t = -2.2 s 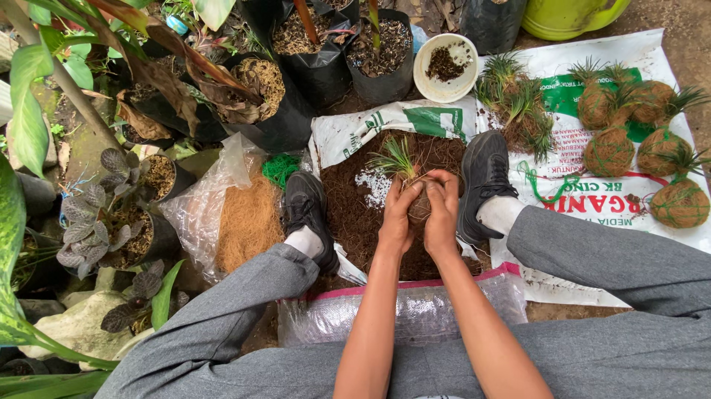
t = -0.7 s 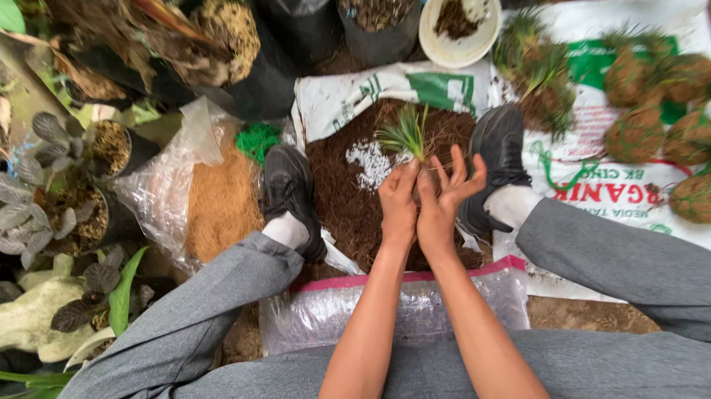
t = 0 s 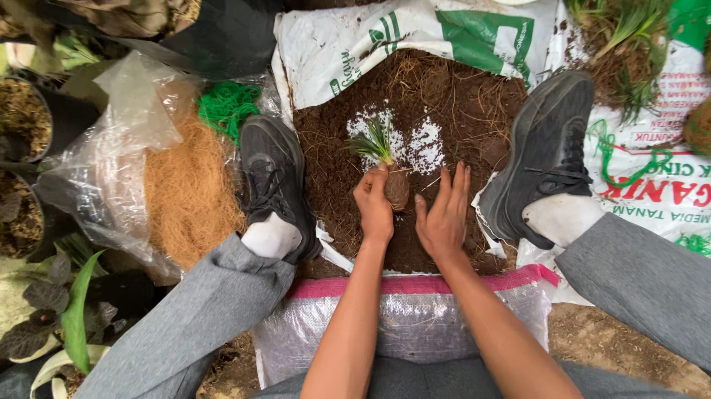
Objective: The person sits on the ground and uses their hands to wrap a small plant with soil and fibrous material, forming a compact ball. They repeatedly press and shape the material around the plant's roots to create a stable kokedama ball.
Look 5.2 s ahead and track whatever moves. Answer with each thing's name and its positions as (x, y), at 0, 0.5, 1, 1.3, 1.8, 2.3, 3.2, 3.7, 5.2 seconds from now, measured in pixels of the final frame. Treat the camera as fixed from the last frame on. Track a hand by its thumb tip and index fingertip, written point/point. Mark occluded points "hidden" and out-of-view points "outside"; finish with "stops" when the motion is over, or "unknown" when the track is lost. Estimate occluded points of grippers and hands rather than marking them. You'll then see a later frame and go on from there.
small grassy plant with soil root ball: (393, 178) (399, 147) (377, 151) (361, 180) (343, 187) (390, 176) (420, 177) (422, 183) (420, 212)
left hand: (381, 167)/(389, 179) (384, 137)/(395, 134) (368, 141)/(365, 136) (346, 172)/(348, 164) (329, 183)/(338, 180) (379, 171)/(387, 151) (406, 169)/(422, 164) (415, 171)/(429, 167) (416, 201)/(420, 194)
right hand: (419, 192)/(446, 166) (416, 175)/(421, 141) (394, 169)/(385, 132) (377, 218)/(368, 165) (375, 226)/(371, 211) (442, 176)/(436, 165) (420, 194)/(424, 185) (434, 190)/(433, 169) (431, 213)/(425, 199)

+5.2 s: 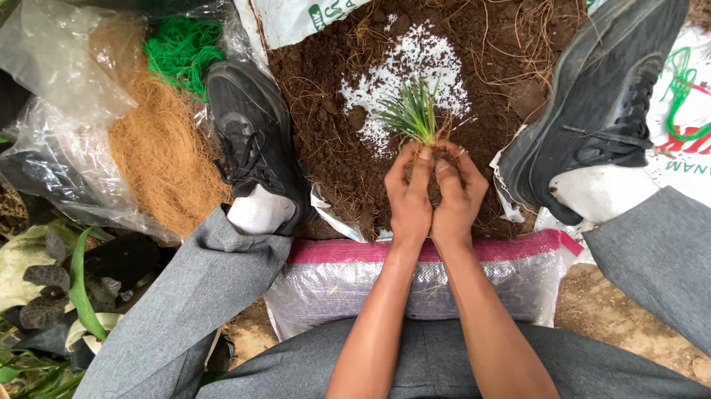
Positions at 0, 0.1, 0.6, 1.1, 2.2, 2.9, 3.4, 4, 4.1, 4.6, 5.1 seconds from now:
small grassy plant with soil root ball: (431, 161) (432, 157) (434, 154) (428, 157) (441, 157) (433, 160) (447, 156) (432, 158) (433, 157) (396, 160) (349, 163)
left hand: (427, 151)/(432, 140) (430, 146)/(433, 131) (426, 141)/(436, 134) (409, 138)/(422, 125) (433, 146)/(436, 137) (406, 141)/(423, 133) (433, 137)/(427, 123) (414, 139)/(423, 136) (415, 136)/(430, 138) (368, 128)/(393, 137) (323, 147)/(337, 138)
right hand: (443, 162)/(437, 144) (447, 160)/(440, 142) (451, 148)/(439, 143) (460, 148)/(430, 132) (460, 149)/(443, 144) (463, 145)/(437, 140) (474, 143)/(448, 141) (451, 143)/(431, 141) (452, 142)/(434, 137) (409, 149)/(395, 140) (369, 134)/(346, 139)

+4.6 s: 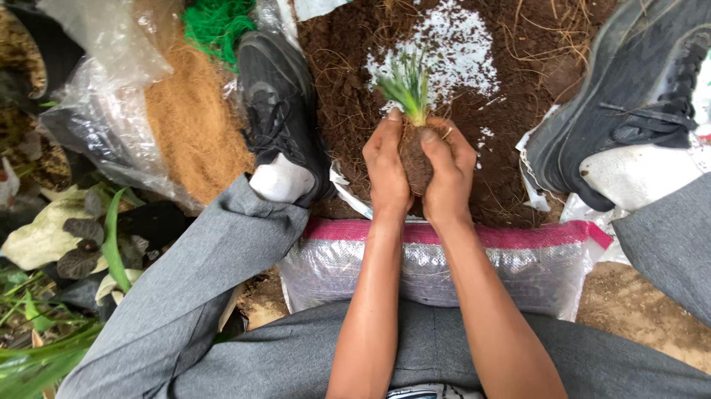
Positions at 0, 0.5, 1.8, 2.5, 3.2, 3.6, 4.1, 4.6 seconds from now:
small grassy plant with soil root ball: (418, 145) (369, 144) (372, 139) (394, 136) (418, 127) (432, 130) (452, 139) (466, 129)
left hand: (392, 111)/(416, 122) (344, 126)/(360, 119) (368, 133)/(377, 114) (388, 122)/(396, 116) (428, 130)/(412, 101) (419, 120)/(428, 99) (436, 115)/(458, 114) (478, 118)/(474, 109)
right hand: (431, 133)/(418, 125) (392, 117)/(368, 121) (417, 116)/(394, 81) (409, 124)/(392, 122) (452, 110)/(428, 110) (460, 111)/(438, 109) (474, 127)/(460, 116) (498, 119)/(469, 117)

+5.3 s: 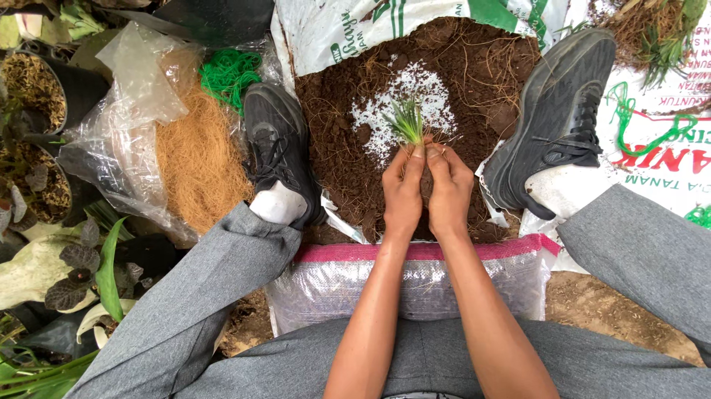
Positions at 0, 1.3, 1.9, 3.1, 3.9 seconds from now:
small grassy plant with soil root ball: (423, 160) (410, 174) (419, 173) (409, 173) (419, 153)
left hand: (419, 152)/(428, 139) (406, 154)/(426, 159) (411, 147)/(437, 140) (413, 152)/(423, 153) (410, 143)/(422, 144)
right hand: (436, 152)/(425, 143) (414, 167)/(417, 147) (433, 161)/(436, 151) (436, 163)/(431, 140) (438, 145)/(427, 146)

